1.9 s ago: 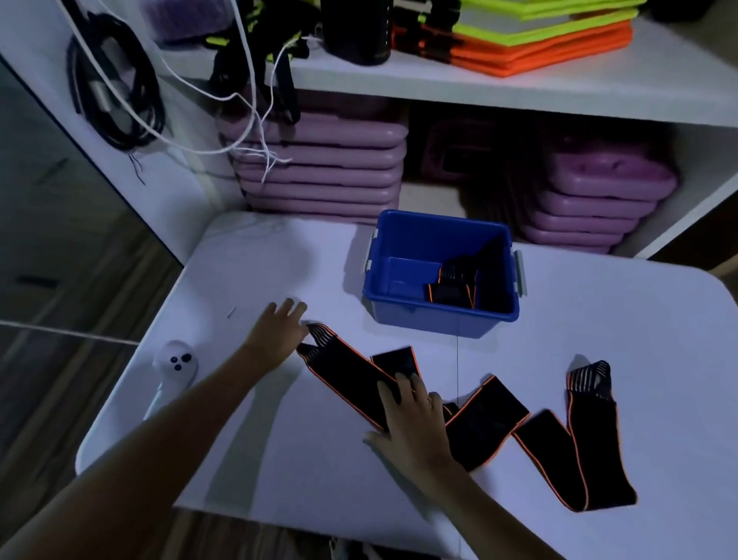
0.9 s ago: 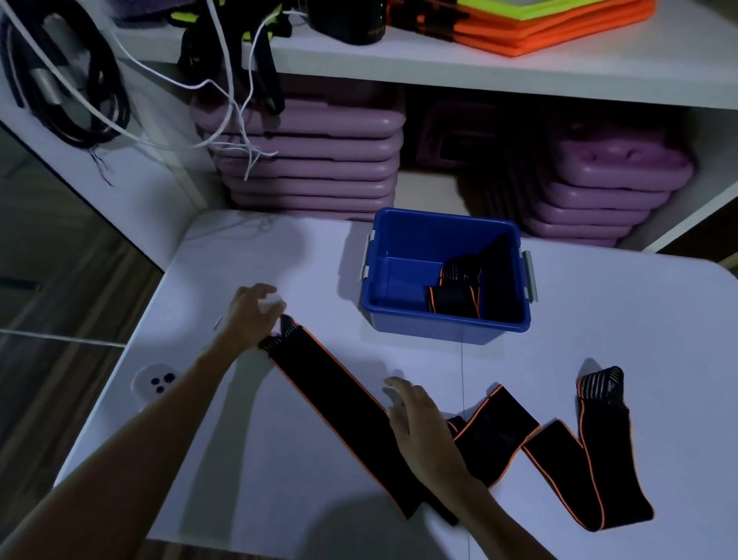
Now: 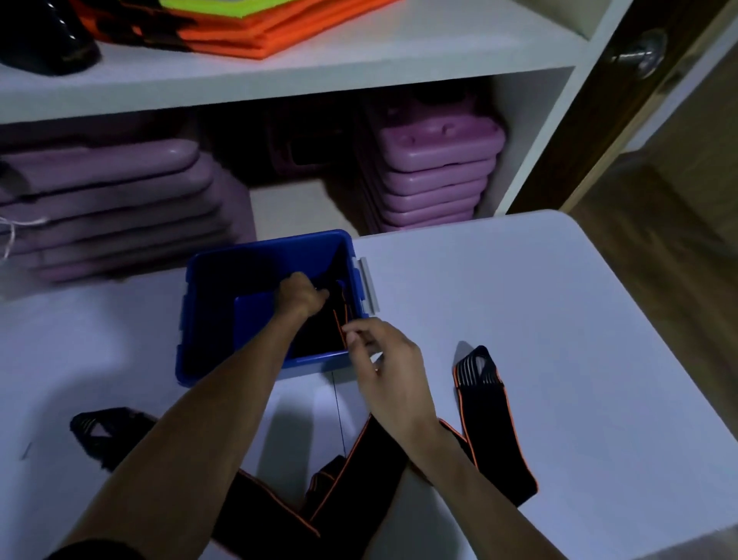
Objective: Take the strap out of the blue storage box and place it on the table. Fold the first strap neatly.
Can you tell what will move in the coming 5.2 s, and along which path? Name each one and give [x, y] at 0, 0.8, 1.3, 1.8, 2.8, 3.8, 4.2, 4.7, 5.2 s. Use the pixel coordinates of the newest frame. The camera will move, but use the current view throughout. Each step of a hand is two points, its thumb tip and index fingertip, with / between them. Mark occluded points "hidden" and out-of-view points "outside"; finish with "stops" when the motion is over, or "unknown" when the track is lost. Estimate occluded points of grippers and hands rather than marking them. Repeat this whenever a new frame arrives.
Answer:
black strap with orange edges: [323, 323] [61, 344] [169, 494] [169, 488] [180, 475] [153, 495] [149, 499] [141, 499] [136, 491]
left hand: [328, 290]/[313, 300] outside [55, 432]/[28, 426] [59, 429]/[60, 417] [51, 420]/[59, 416] outside outside outside outside
right hand: [355, 338]/[343, 330] [190, 368]/[217, 385] [212, 496]/[211, 488] [214, 486]/[208, 470] outside/[234, 501] outside outside outside [204, 555]/[207, 537]

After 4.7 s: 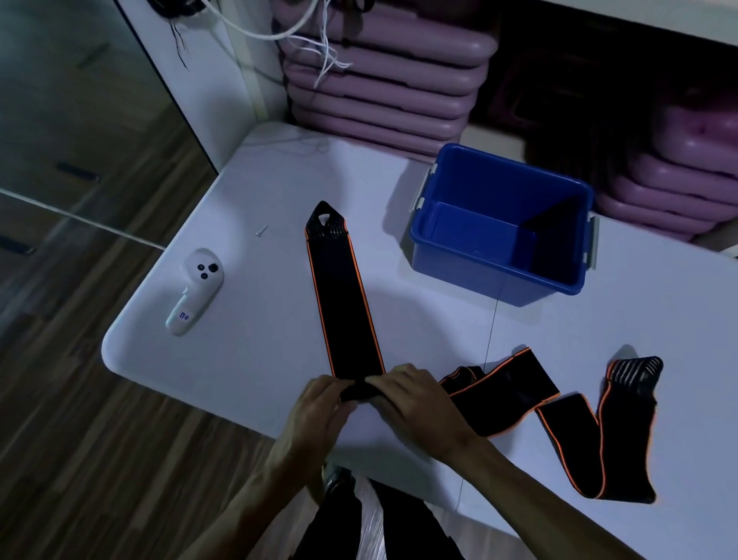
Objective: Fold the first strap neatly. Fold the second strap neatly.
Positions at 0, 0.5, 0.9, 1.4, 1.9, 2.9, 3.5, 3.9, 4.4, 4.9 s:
black strap with orange edges: [344, 303] [340, 296] [344, 305] [345, 304] [348, 297] [352, 286] stops
black strap with orange edges: [504, 393] [504, 393] [504, 393] [504, 393] [504, 393] [504, 393] [504, 393] [488, 409] [490, 415] [460, 391]
left hand: [355, 396]/[354, 384] [345, 375]/[341, 367] [340, 373]/[338, 357] [347, 383]/[339, 356] [338, 328]/[334, 317] [334, 299]/[325, 285] [362, 327]/[364, 299] [441, 374]/[479, 375] [458, 370]/[464, 373] [386, 352]/[376, 364]
right hand: [374, 398]/[369, 377] [369, 366]/[372, 357] [372, 364]/[370, 348] [374, 375]/[369, 344] [369, 330]/[366, 317] [373, 295]/[377, 275] [412, 330]/[425, 294] [533, 428]/[521, 377] [510, 427]/[507, 371] [558, 412]/[548, 392]

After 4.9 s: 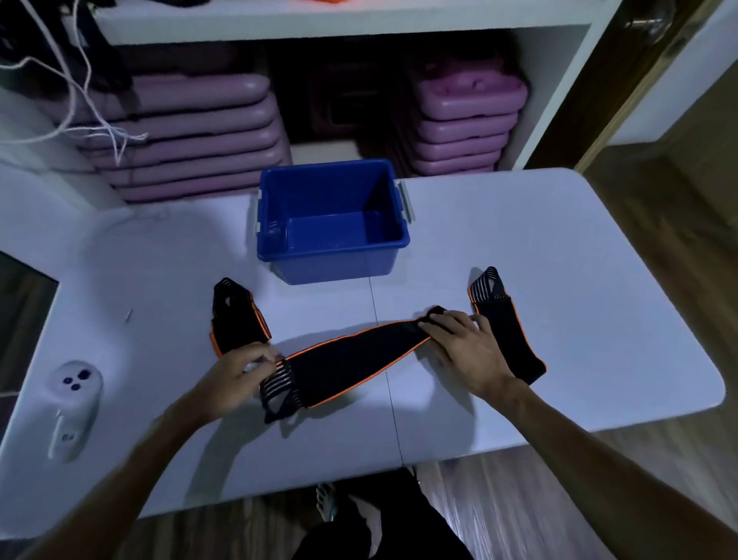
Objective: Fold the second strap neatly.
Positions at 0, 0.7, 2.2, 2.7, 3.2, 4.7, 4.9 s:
black strap with orange edges: [346, 363] [360, 354] hidden hidden hidden hidden hidden
black strap with orange edges: [507, 330] [503, 335] [336, 363] [336, 364] [313, 373] [267, 405] [268, 408]
left hand: [275, 364]/[270, 379] [311, 364]/[311, 353] [211, 393]/[195, 396] [242, 383]/[238, 398] [201, 404]/[197, 400] [345, 438]/[341, 436] [317, 435]/[302, 430]
right hand: [434, 340]/[427, 329] [454, 361]/[448, 339] [376, 323]/[398, 326] [371, 325]/[379, 316] [378, 371]/[366, 335] [357, 417]/[351, 413] [331, 411]/[312, 408]

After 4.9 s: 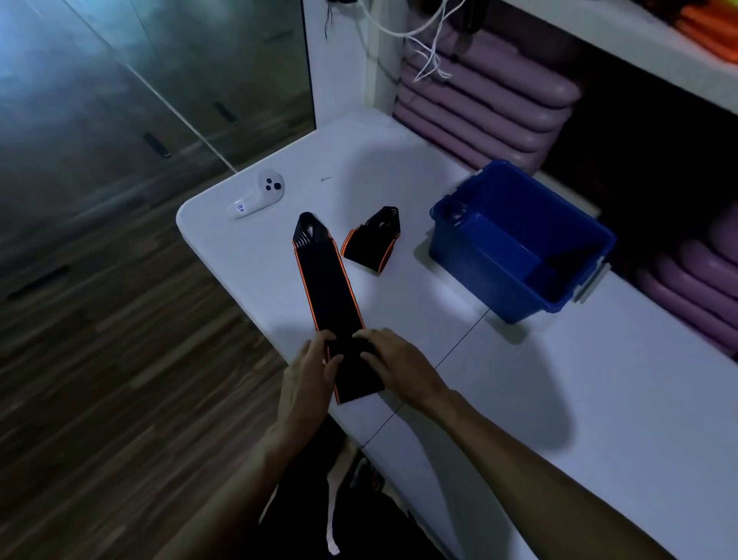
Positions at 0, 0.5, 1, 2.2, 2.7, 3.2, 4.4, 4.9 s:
black strap with orange edges: [333, 306] [332, 306] [333, 300] [333, 300] [329, 291] [331, 292] [329, 288] [328, 285]
left hand: [340, 353]/[336, 339] [347, 412]/[344, 374] [344, 377]/[338, 377] [345, 380]/[341, 371] [339, 356]/[339, 344] [350, 367]/[340, 345] [343, 359]/[333, 329] [341, 344]/[331, 319]
right hand: [363, 351]/[355, 336] [370, 402]/[361, 354] [357, 368]/[365, 359] [368, 366]/[363, 356] [361, 344]/[354, 334] [363, 356]/[355, 341] [355, 326]/[344, 312] [357, 342]/[352, 315]

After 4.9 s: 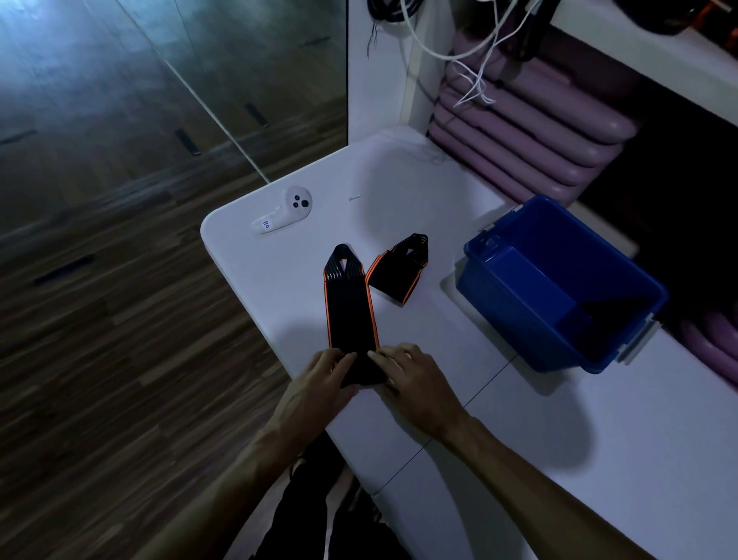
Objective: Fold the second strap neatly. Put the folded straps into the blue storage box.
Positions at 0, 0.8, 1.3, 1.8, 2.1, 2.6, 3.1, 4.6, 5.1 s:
black strap with orange edges: [398, 270] [398, 270] [398, 270] [398, 270] [398, 270] [398, 270] [404, 268] [517, 263] [517, 262]
black strap with orange edges: [351, 318] [347, 321] [353, 322] [368, 330] [434, 283] [514, 267] [503, 273] [545, 309] [552, 299]
left hand: [359, 384]/[350, 353] [339, 372]/[340, 344] [342, 317]/[325, 320] [368, 331]/[361, 327] [422, 283]/[430, 259] [483, 196]/[482, 185] [402, 272]/[373, 279] [511, 255]/[518, 238] [505, 257]/[513, 242]
right hand: [376, 382]/[373, 350] [366, 364]/[363, 338] [368, 323]/[370, 319] [380, 340]/[390, 330] [436, 300]/[439, 291] [525, 264]/[529, 281] [506, 282]/[529, 281] [559, 314]/[552, 315] [566, 309]/[587, 277]

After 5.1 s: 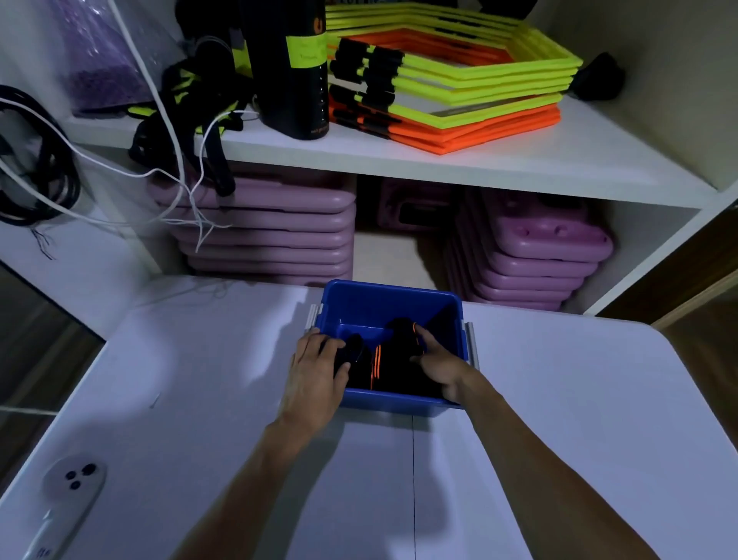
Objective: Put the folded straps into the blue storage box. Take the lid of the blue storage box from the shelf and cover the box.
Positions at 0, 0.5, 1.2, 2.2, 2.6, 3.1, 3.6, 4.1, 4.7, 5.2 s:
blue box lid with black handle: hidden hidden hidden hidden outside [390, 335] [398, 333] stops
left hand: [343, 365]/[339, 345] [342, 366]/[341, 358] outside unknown
right hand: [415, 361]/[408, 322] [418, 378]/[425, 368] outside unknown

